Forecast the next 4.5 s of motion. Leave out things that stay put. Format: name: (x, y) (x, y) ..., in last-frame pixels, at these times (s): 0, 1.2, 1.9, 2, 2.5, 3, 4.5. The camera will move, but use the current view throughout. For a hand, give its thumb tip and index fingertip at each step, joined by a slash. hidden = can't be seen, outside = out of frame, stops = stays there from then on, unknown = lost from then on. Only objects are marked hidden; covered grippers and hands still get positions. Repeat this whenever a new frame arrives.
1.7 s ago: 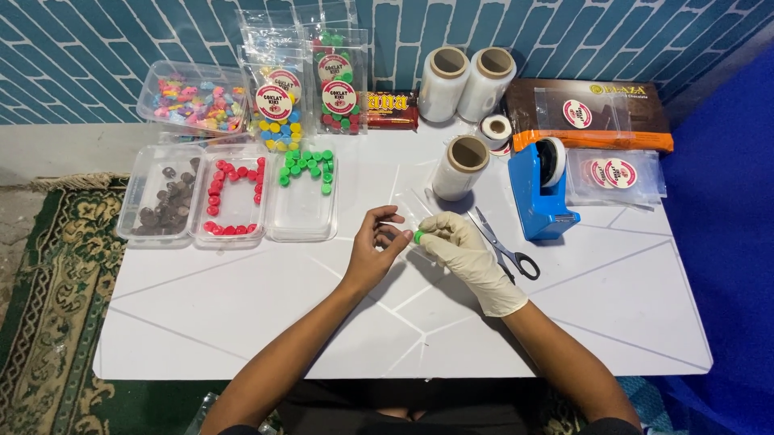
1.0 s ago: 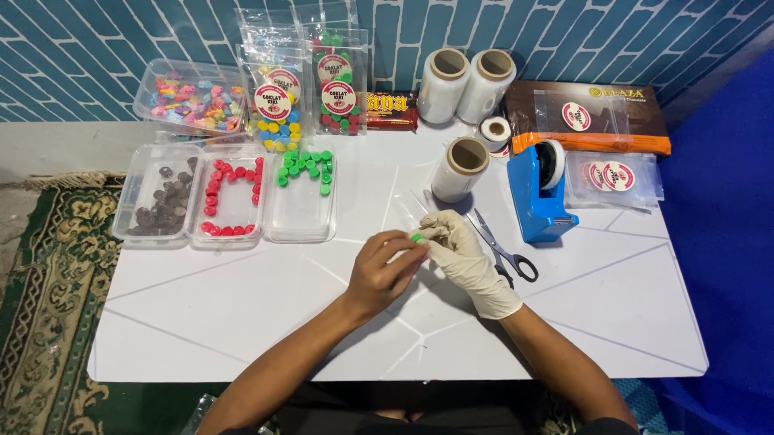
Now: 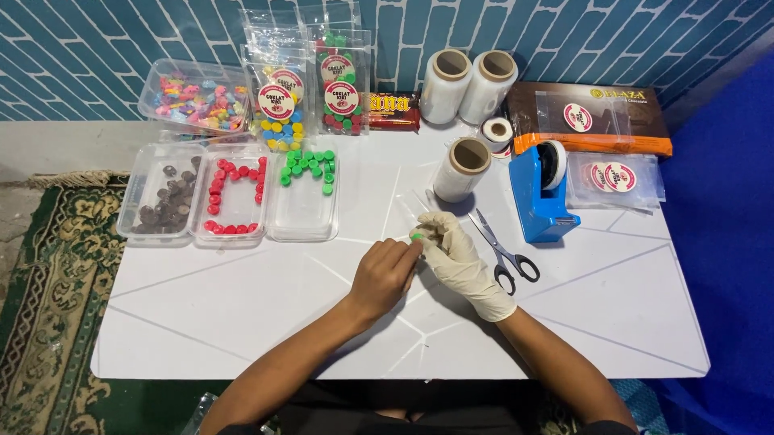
left hand: (416, 253)/(421, 248) (418, 253)/(421, 245) (410, 241)/(407, 225) (410, 241)/(405, 230) (416, 258)/(424, 253) (398, 242)/(400, 233) (412, 244)/(410, 239)

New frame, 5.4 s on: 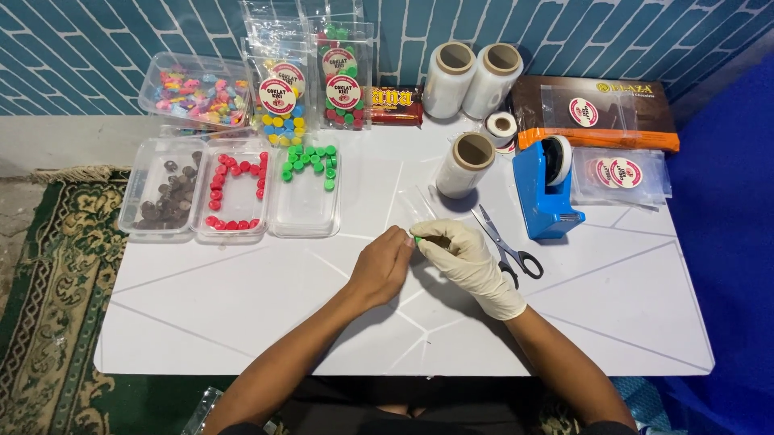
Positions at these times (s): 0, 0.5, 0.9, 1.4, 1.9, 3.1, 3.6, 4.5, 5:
left hand: (407, 242)/(407, 255) (412, 245)/(408, 260) (410, 249)/(406, 260) (410, 248)/(409, 263) (411, 250)/(398, 274) (407, 253)/(390, 262) (410, 247)/(408, 252) (405, 246)/(408, 257) (404, 248)/(408, 259)
right hand: (418, 241)/(414, 228) (419, 238)/(411, 237) (416, 254)/(410, 249) (416, 251)/(415, 242) (417, 254)/(416, 247) (416, 258)/(410, 253) (417, 249)/(414, 238) (411, 254)/(409, 241) (410, 251)/(411, 243)

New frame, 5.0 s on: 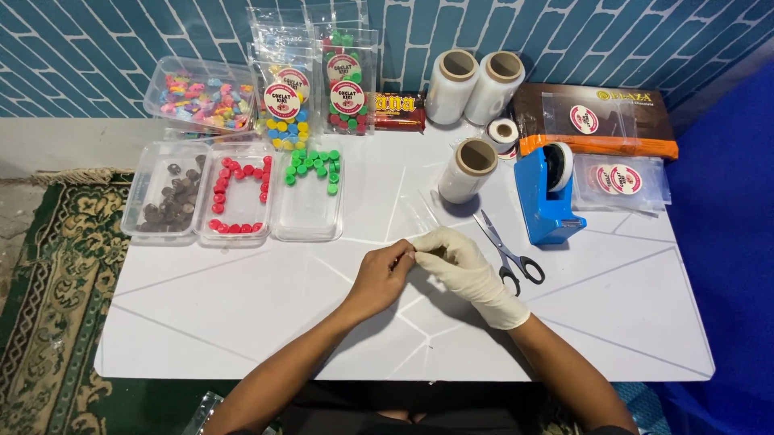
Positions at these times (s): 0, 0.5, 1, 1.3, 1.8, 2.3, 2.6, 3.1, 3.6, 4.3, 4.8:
small round green candy: hidden hidden (422, 258) (418, 256) (413, 254) (402, 235) (404, 233) (402, 231) (388, 218) (400, 227) (402, 229)
black-handled scissors: (504, 251) (504, 251) (504, 251) (504, 251) (504, 251) (504, 254) (507, 254) (459, 282) (418, 247) (415, 255) (414, 260)
left hand: (407, 254)/(411, 265) (409, 254)/(414, 262) (412, 256)/(417, 263) (409, 258)/(414, 266) (408, 258)/(410, 264) (394, 238)/(400, 250) (395, 237)/(402, 248) (397, 235)/(401, 244) (382, 225)/(391, 231) (390, 236)/(397, 244) (393, 233)/(397, 248)
right hand: (414, 256)/(415, 249) (419, 253)/(417, 245) (421, 244)/(417, 246) (413, 263)/(411, 254) (417, 257)/(417, 244) (505, 273)/(520, 252) (512, 280)/(519, 255) (479, 297)/(476, 272) (422, 284)/(432, 248) (421, 282)/(426, 258) (422, 280)/(422, 267)

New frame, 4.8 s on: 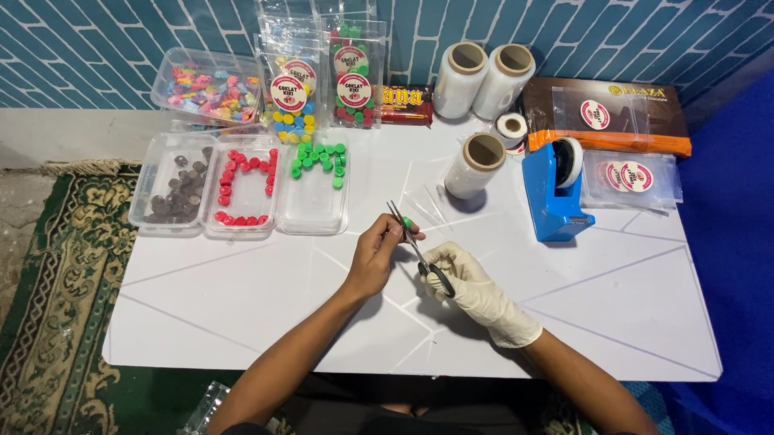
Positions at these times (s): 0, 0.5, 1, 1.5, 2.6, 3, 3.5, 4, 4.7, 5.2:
small round green candy: (406, 222) (406, 224) (398, 224) (390, 222) (391, 222) (391, 222) (391, 223) (406, 230) stops
black-handled scissors: (418, 254) (418, 256) (431, 245) (488, 228) (497, 237) stops
small clear plastic wrap piece: hidden hidden hidden hidden hidden (441, 258) (499, 201) stops
left hand: (397, 226)/(401, 242) (399, 228)/(408, 238) (393, 223)/(398, 233) (381, 222)/(379, 234) (427, 249)/(426, 243) (440, 263)/(440, 258) (392, 234)/(387, 219) (407, 236)/(401, 227) (410, 243)/(404, 232) (410, 240)/(407, 230)
right hand: (426, 274)/(426, 261) (422, 278)/(423, 265) (432, 267)/(439, 253) (494, 250)/(491, 231) (466, 254)/(467, 233) (447, 259)/(443, 253) (511, 213)/(520, 207) (585, 200)/(587, 210) (589, 213)/(595, 223) (576, 228)/(582, 234)

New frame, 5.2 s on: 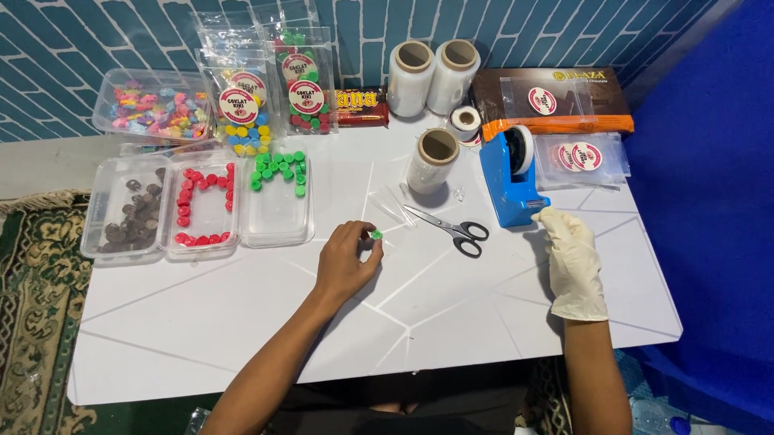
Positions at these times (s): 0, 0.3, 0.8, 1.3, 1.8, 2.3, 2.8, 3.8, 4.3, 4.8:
small round green candy: (376, 234) (381, 234) (385, 230) (388, 234) (391, 236) (390, 235) (385, 235) (391, 239) (397, 243) (398, 243)
left hand: (377, 242)/(373, 232) (381, 241)/(378, 229) (382, 236)/(383, 225) (388, 238)/(389, 230) (388, 239)/(389, 232) (393, 246)/(387, 234) (390, 243)/(384, 229) (392, 246)/(389, 231) (399, 251)/(397, 235) (398, 249)/(399, 232)
right hand: (534, 213)/(540, 219) (508, 228)/(505, 230) (412, 223)/(399, 222) (402, 229)/(393, 227) (400, 233)/(391, 227) (396, 235)/(390, 228) (396, 236)/(390, 229) (401, 240)/(402, 219) (404, 237)/(406, 218) (406, 230)/(407, 218)

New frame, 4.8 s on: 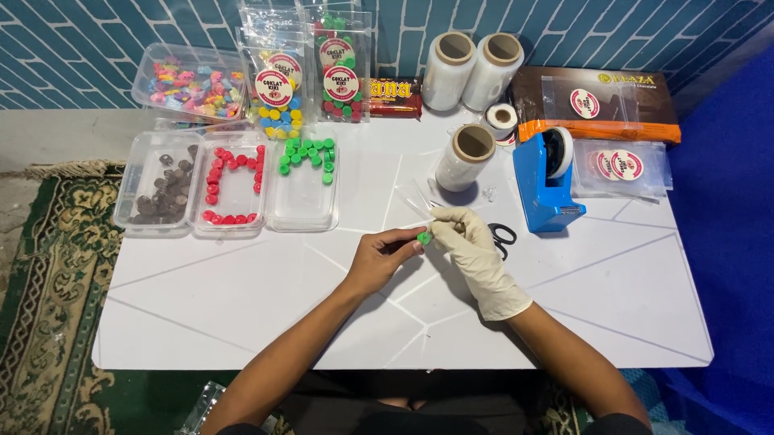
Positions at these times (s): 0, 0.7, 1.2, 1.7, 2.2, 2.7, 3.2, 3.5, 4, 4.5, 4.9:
small round green candy: (423, 238) (422, 235) (425, 235) (424, 236) (427, 238) (430, 240) (402, 217) (388, 220) (386, 176) stops
left hand: (422, 244)/(425, 227) (415, 237)/(418, 228) (420, 241)/(421, 229) (424, 243)/(423, 234) (425, 246)/(422, 236) (426, 248)/(424, 238) (395, 233)/(403, 227) (383, 234)/(388, 234) (388, 236)/(391, 206) (410, 214)/(417, 198) (414, 220)/(417, 216)
right hand: (433, 226)/(434, 213) (421, 238)/(425, 218) (421, 237)/(425, 220) (427, 233)/(425, 219) (433, 230)/(428, 226) (435, 227)/(428, 229) (444, 221)/(435, 222) (442, 223)/(436, 225) (451, 219)/(443, 220) (452, 200)/(449, 196) (456, 201)/(453, 198)

